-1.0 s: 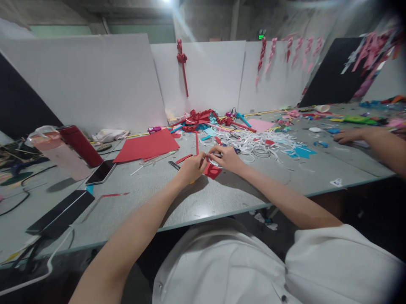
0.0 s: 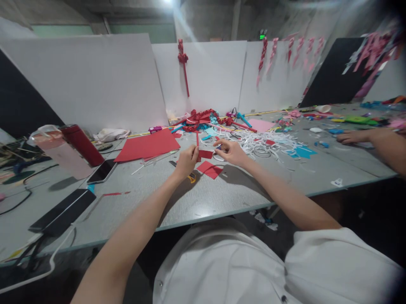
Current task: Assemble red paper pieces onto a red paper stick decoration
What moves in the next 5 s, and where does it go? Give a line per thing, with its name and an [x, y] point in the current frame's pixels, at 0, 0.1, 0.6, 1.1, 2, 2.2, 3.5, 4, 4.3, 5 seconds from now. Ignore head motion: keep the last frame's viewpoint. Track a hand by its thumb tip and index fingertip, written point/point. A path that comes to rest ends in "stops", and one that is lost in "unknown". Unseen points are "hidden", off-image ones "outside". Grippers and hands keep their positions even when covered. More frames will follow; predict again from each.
small red paper strip: [205, 154] [205, 153] [203, 151] [204, 151] [205, 151] [204, 150] [205, 154] [206, 159] [205, 160] [204, 164]
left hand: [199, 148]/[199, 156] [198, 147]/[198, 154] [195, 146]/[195, 152] [195, 146]/[196, 152] [196, 146]/[198, 152] [194, 146]/[195, 150] [203, 152]/[203, 154] [206, 160]/[206, 160] [207, 159]/[205, 162] [209, 153]/[210, 159]
right hand: [215, 151]/[215, 148] [215, 151]/[214, 148] [216, 149]/[214, 147] [214, 151]/[212, 147] [215, 150]/[213, 150] [214, 150]/[212, 149] [214, 153]/[212, 153] [212, 157]/[209, 157] stops

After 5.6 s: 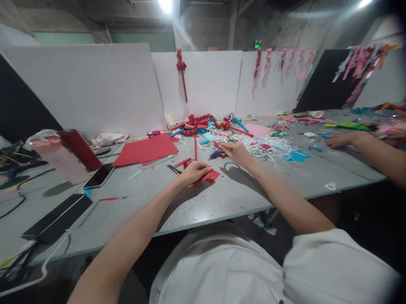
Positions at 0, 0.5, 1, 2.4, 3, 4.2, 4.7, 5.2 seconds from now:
small red paper strip: [203, 177] [202, 167] [203, 167] [207, 158] [204, 166] stops
thin white tape roll: [224, 149] [213, 166] [214, 171] stops
left hand: [213, 168]/[212, 174] [205, 159]/[204, 161] [207, 159]/[205, 162] [202, 158]/[203, 160] [203, 162]/[206, 163] [203, 165]/[206, 165] stops
right hand: [222, 147]/[218, 146] [210, 165]/[207, 163] [209, 157]/[213, 164] [213, 153]/[210, 151] [206, 160]/[204, 161] stops

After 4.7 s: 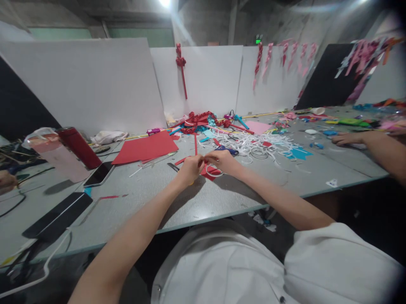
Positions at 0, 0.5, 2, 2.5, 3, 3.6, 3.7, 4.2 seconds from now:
small red paper strip: [204, 166] [204, 166] [205, 165] [206, 159] [202, 151] [207, 156] stops
left hand: [204, 164]/[206, 164] [204, 164]/[205, 165] [203, 164]/[204, 166] [201, 160]/[202, 161] [194, 153]/[193, 154] [199, 156]/[200, 155] [199, 156]/[200, 156] [202, 154]/[201, 155]
right hand: [207, 159]/[203, 161] [208, 159]/[204, 161] [208, 162]/[205, 161] [212, 155]/[211, 156] [263, 132]/[260, 129] [210, 162]/[205, 152] [211, 162]/[207, 155] [209, 163]/[205, 158]

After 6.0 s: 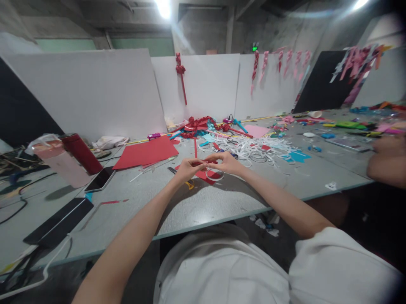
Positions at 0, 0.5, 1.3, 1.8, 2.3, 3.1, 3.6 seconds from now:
left hand: [207, 164]/[208, 166] [206, 161]/[205, 158] [205, 162]/[204, 161] [205, 161]/[204, 163] [205, 164]/[205, 167] [203, 163]/[202, 169] [198, 162]/[199, 169]
right hand: [208, 166]/[205, 162] [209, 164]/[205, 162] [209, 163]/[207, 163] [209, 163]/[208, 165] [206, 166]/[206, 169] [208, 164]/[210, 169] [208, 164]/[210, 168]

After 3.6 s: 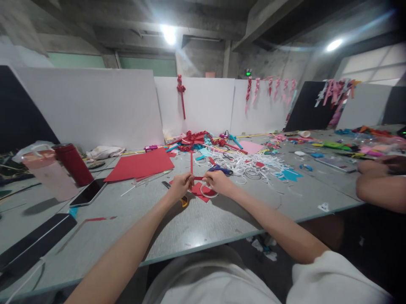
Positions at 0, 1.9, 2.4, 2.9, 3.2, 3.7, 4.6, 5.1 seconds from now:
small red paper strip: [198, 178] [181, 179] [186, 175] [191, 171] [193, 171] [183, 166] [189, 174] [197, 179]
dark blue glue gun: [219, 170] [219, 170] [219, 170] [219, 170] [219, 170] [207, 167] [183, 163] [189, 165]
left hand: [193, 177]/[193, 185] [173, 178]/[173, 191] unknown

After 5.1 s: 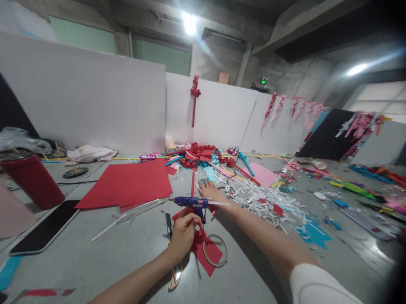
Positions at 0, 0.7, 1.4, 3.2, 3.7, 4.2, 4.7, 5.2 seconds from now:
small red paper strip: [202, 231] [203, 222] [206, 228] [212, 169] [213, 168] [215, 171] stops
dark blue glue gun: [193, 203] [189, 201] [192, 203] [189, 156] [189, 155] [192, 157] stops
yellow utility knife: [175, 274] [175, 274] [175, 274] [197, 212] [204, 206] [210, 200] [215, 196] [223, 197]
left hand: [197, 216]/[200, 227] [196, 212]/[200, 220] [200, 215]/[202, 224] [205, 164]/[207, 169] [204, 163]/[207, 169] [207, 166]/[209, 171] stops
right hand: [199, 190]/[200, 181] [223, 184]/[221, 178] [197, 193]/[198, 192] [203, 226]/[197, 212] unknown

